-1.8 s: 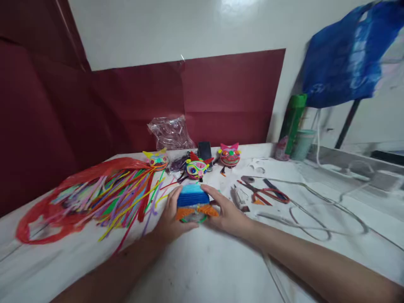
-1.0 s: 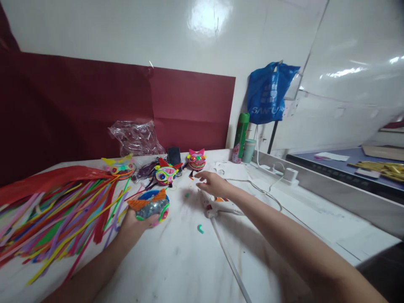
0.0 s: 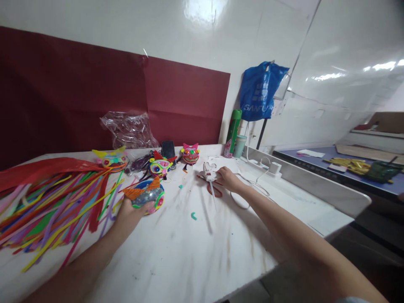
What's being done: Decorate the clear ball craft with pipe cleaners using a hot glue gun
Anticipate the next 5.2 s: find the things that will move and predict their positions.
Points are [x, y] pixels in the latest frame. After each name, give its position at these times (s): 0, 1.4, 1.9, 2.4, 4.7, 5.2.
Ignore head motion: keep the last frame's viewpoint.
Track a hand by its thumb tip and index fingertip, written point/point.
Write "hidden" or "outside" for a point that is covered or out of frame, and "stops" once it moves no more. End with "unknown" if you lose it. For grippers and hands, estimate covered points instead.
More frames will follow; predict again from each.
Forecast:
small green pipe cleaner scrap: [194, 216] [183, 188] stops
left hand: [156, 202]/[147, 191] [147, 196]/[141, 187] [148, 198]/[142, 186] [145, 194]/[139, 185] unknown
right hand: [218, 180]/[215, 176] [198, 189]/[191, 191] [199, 289]/[188, 238] [174, 288]/[161, 246] [156, 209]/[161, 185] [157, 208]/[160, 188]

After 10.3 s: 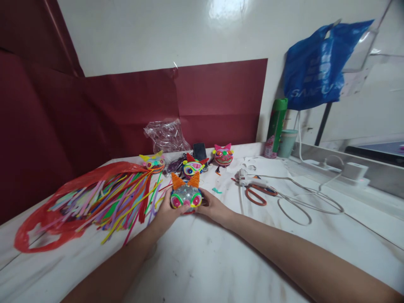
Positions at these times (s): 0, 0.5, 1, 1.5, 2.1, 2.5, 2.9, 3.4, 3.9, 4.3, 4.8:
left hand: [189, 203]/[178, 186] [190, 205]/[178, 185] [191, 206]/[178, 184] [191, 206]/[178, 185] [192, 206]/[180, 185] [191, 206]/[179, 187] [190, 206]/[180, 186] [191, 206]/[179, 186] [188, 203]/[178, 185] [189, 209]/[179, 185] [165, 189]/[169, 181]
right hand: [192, 209]/[192, 190] [193, 211]/[192, 190] [193, 211]/[192, 191] [192, 212]/[191, 192] [193, 212]/[192, 192] [193, 212]/[192, 192] [193, 212]/[192, 192] [193, 212]/[192, 192] [192, 210]/[192, 190] [193, 208]/[193, 189] [197, 199]/[197, 183]

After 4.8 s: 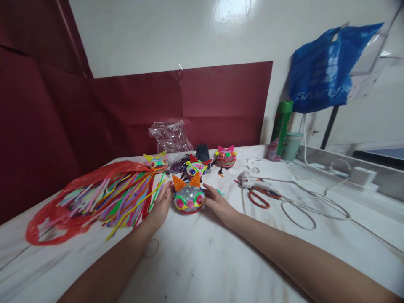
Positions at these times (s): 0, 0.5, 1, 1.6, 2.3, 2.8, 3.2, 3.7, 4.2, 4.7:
yellow pipe cleaner: [135, 207] [135, 207] [135, 207] [135, 207] [135, 207] [135, 207] [135, 207] [130, 194] [199, 205] [219, 193]
right hand: [199, 199]/[200, 184] [203, 193]/[203, 187] [204, 192]/[204, 190] [209, 191]/[210, 199] [208, 198]/[209, 202] [205, 199]/[209, 203] [205, 199]/[207, 201] [205, 197]/[207, 200] [184, 237]/[182, 223] [185, 239]/[192, 246]

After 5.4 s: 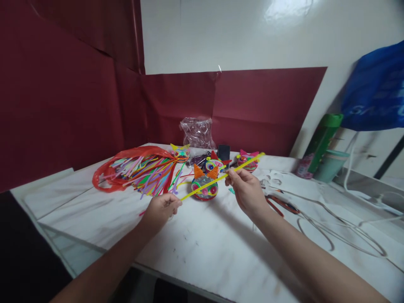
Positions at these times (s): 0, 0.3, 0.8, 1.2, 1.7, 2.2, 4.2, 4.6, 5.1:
yellow pipe cleaner: [221, 178] [219, 174] [212, 172] [210, 177] [210, 179] [213, 177] [229, 175] [232, 179] [227, 177]
left hand: [181, 202]/[177, 209] [181, 188]/[178, 190] [174, 181]/[171, 185] [178, 192]/[177, 192] [186, 196]/[185, 204] [182, 193]/[179, 201] unknown
right hand: [229, 171]/[230, 180] [233, 167]/[234, 173] [239, 164]/[236, 169] [241, 164]/[239, 167] [230, 170]/[227, 173] [234, 168]/[232, 172] [240, 164]/[237, 173] [238, 164]/[235, 173] [233, 166]/[230, 175]

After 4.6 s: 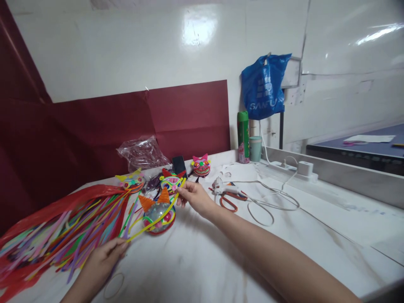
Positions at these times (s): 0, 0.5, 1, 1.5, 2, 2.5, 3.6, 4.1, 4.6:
yellow pipe cleaner: [161, 217] [158, 216] [158, 218] [158, 220] [159, 221] [159, 225] [164, 221] [100, 187] hidden
left hand: [132, 243]/[129, 250] [132, 244]/[132, 247] [134, 246]/[128, 258] [131, 249]/[128, 257] [132, 249]/[127, 260] [133, 252]/[131, 258] [131, 271]/[125, 275] [96, 237]/[96, 239] unknown
right hand: [176, 187]/[180, 195] [171, 193]/[176, 199] [173, 190]/[178, 198] [177, 192]/[178, 195] [178, 191]/[177, 192] [181, 189]/[181, 189] [190, 176]/[189, 176] [194, 172]/[191, 173] [191, 177]/[188, 178]

